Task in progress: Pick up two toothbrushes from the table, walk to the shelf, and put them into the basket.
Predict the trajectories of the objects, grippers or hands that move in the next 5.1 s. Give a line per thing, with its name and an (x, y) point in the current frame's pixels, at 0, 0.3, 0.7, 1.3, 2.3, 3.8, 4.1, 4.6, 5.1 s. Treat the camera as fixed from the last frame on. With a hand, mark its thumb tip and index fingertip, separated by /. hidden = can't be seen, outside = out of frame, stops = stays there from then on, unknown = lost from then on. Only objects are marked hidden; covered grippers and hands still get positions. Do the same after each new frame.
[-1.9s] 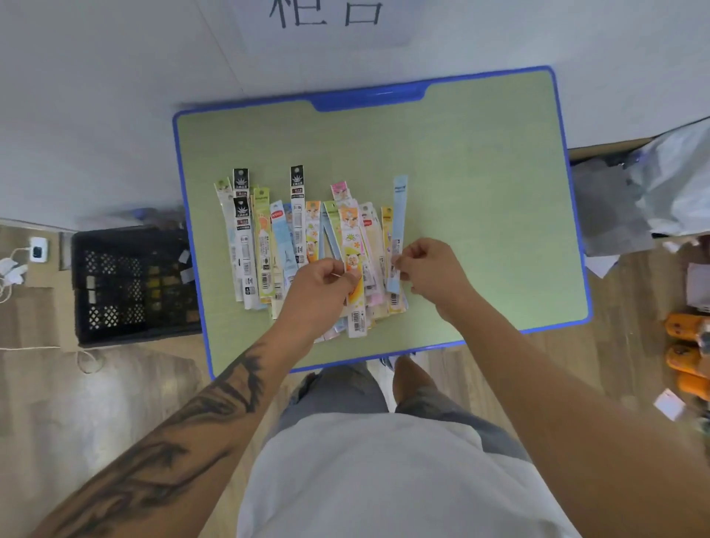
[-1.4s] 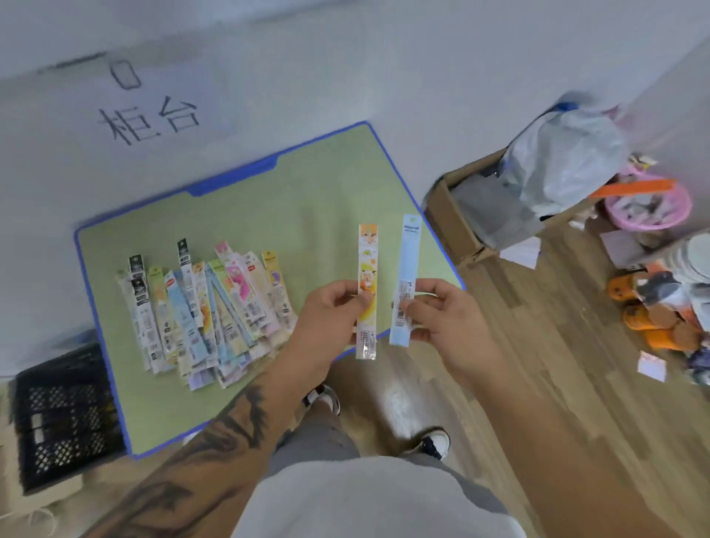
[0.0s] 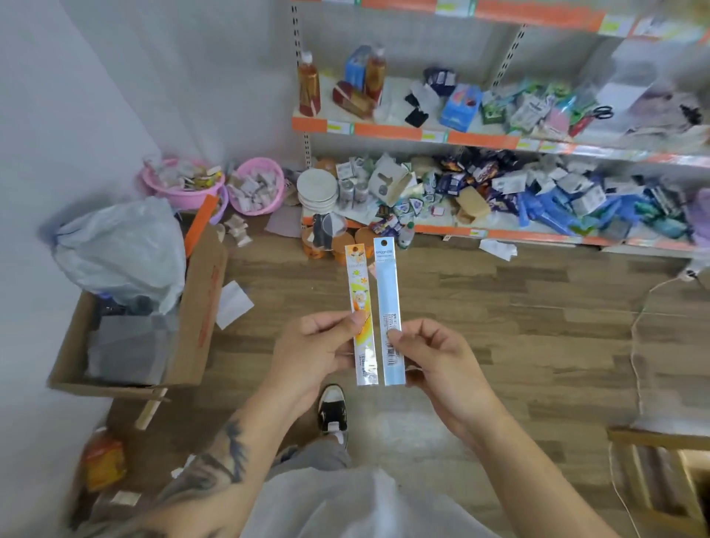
orange and white cartoon toothbrush pack: (362, 315) (353, 222) (357, 124) outside outside outside outside hidden hidden
light blue toothbrush pack: (389, 311) (381, 211) (390, 105) outside outside hidden hidden hidden hidden
left hand: (362, 318)/(369, 317) (353, 226)/(357, 229) (363, 127)/(363, 136) outside outside outside outside outside outside
right hand: (388, 331)/(389, 340) (379, 232)/(382, 240) (393, 120)/(391, 127) outside outside outside outside outside outside

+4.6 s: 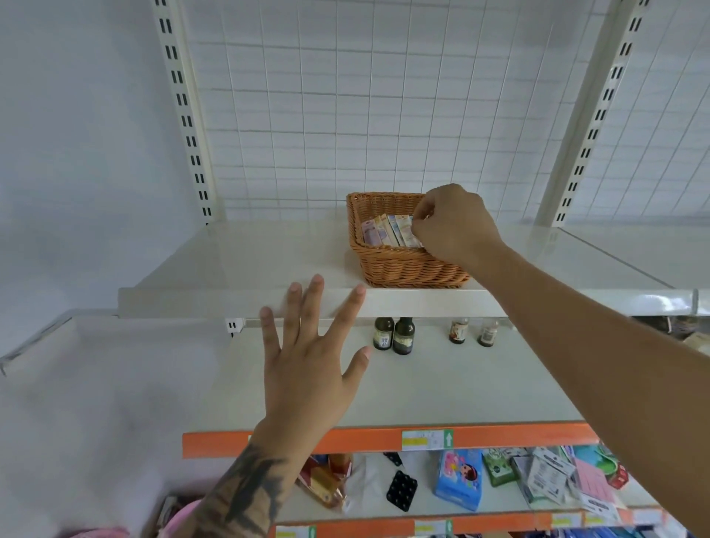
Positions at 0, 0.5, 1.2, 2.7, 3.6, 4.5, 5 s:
left hand: (366, 347)/(352, 288) (340, 384)/(332, 333) outside unknown
right hand: (423, 224)/(412, 223) (361, 381)/(361, 346) outside unknown

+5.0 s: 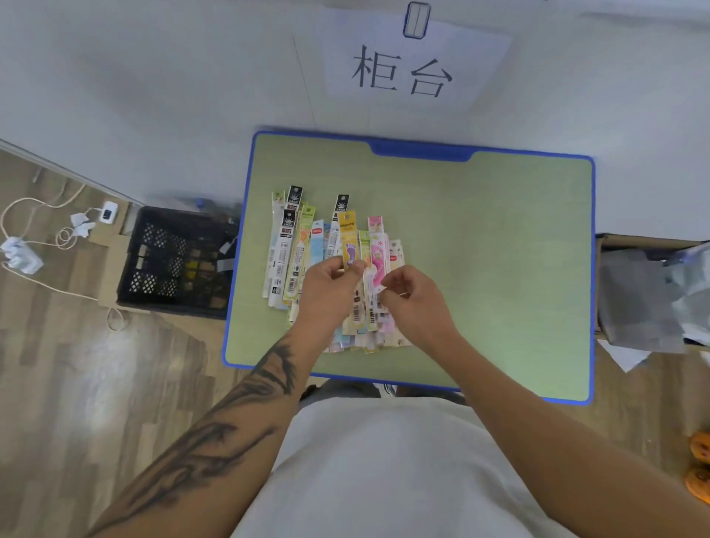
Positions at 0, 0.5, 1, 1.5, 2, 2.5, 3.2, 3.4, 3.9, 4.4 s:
yellow toothbrush pack with purple footprint: (353, 268) (341, 280) (392, 285) (657, 512) outside outside outside outside outside hidden
bright pink patterned toothbrush pack: (378, 272) (379, 266) (422, 291) (659, 494) outside outside outside outside outside outside
left hand: (362, 257)/(355, 278) (352, 278)/(338, 298) (408, 273)/(402, 285) (611, 459)/(619, 465) outside outside outside outside outside outside
right hand: (386, 292)/(384, 284) (385, 291)/(390, 298) (419, 317)/(432, 322) (637, 532)/outside outside outside outside outside outside outside

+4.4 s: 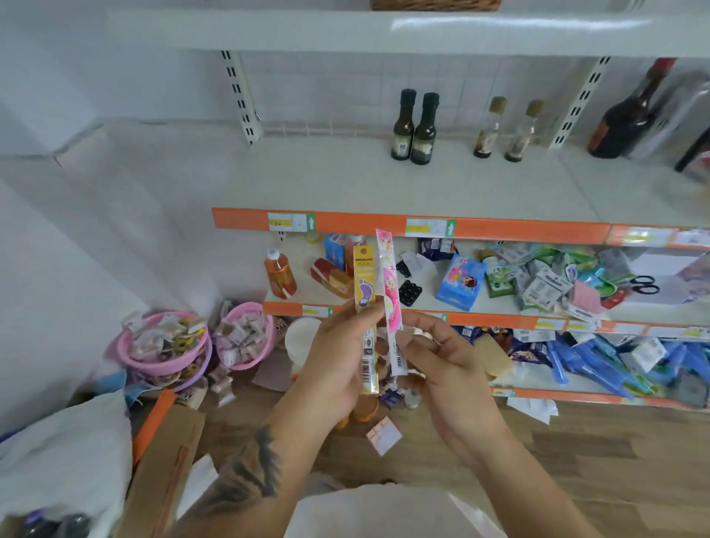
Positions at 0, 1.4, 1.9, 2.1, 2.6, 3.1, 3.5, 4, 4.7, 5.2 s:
yellow toothbrush pack with purple footprint: (366, 318) (352, 53) (336, 66) (344, 40) outside outside hidden hidden hidden hidden
bright pink patterned toothbrush pack: (392, 302) outside hidden hidden hidden hidden hidden hidden hidden hidden
left hand: (386, 304)/(397, 299) (367, 20)/(394, 56) (349, 30)/(374, 64) outside/(383, 40) outside (348, 58)/(333, 10) (351, 75)/(334, 2) (365, 113)/(341, 49) (192, 506)/(148, 482) outside
right hand: (397, 334)/(394, 320) outside outside outside outside outside outside (399, 68)/(408, 8) (208, 452)/(188, 415) outside

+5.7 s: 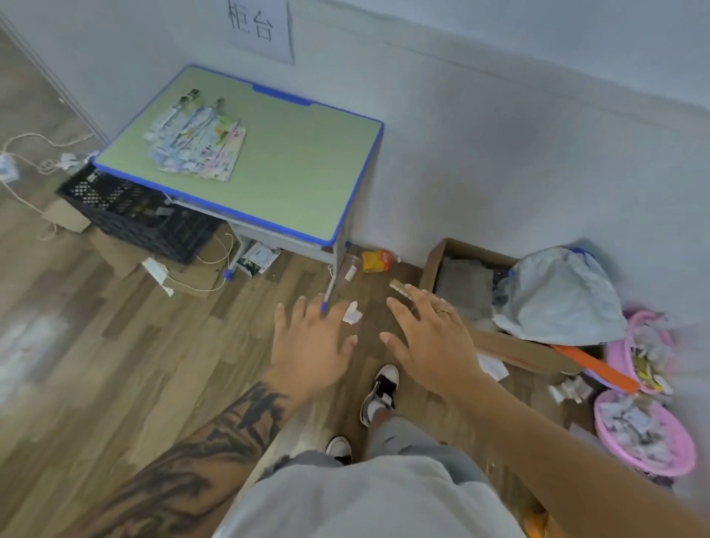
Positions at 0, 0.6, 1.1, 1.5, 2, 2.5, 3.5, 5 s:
green and white cartoon toothbrush pack: hidden (220, 137) (220, 137) (220, 137) (223, 141) (235, 131) (197, 143) (423, 458)
pale pink toothbrush pack: hidden hidden hidden hidden hidden (212, 118) (220, 140) (424, 518)
left hand: (356, 332)/(347, 296) (287, 217)/(273, 198) (252, 187)/(239, 175) (203, 154)/(201, 140) (193, 150)/(196, 140) (203, 124)/(208, 130) (197, 138)/(194, 143) (419, 475)/(415, 467)
right hand: (383, 329)/(390, 295) (313, 223)/(315, 204) (284, 193)/(286, 178) (227, 150)/(235, 150) (213, 147)/(222, 149) (225, 139)/(225, 145) (228, 156)/(233, 156) (422, 508)/(421, 523)

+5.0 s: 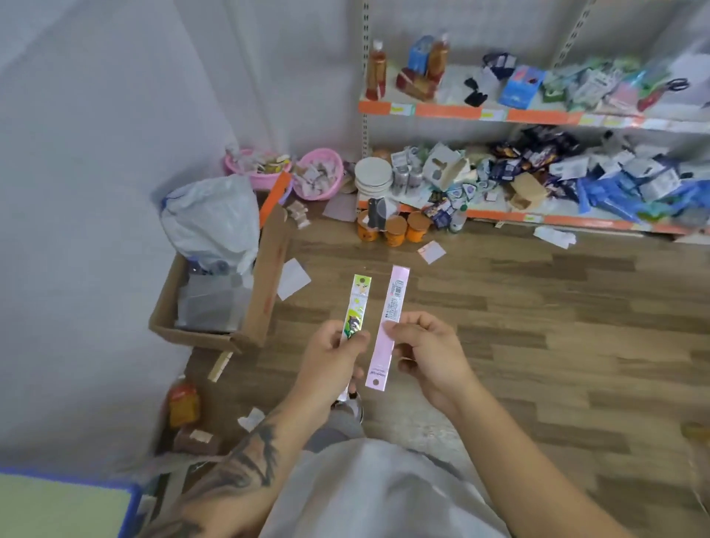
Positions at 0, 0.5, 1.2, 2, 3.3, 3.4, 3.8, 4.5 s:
green and white cartoon toothbrush pack: (352, 332) (377, 211) (376, 126) outside outside outside outside outside
pale pink toothbrush pack: (387, 327) (420, 196) (415, 120) outside outside outside outside outside
left hand: (363, 334)/(359, 338) (388, 219)/(388, 219) (395, 123)/(394, 128) outside outside outside outside outside
right hand: (384, 329)/(393, 328) (417, 201)/(428, 198) (433, 134)/(440, 133) outside outside outside outside outside

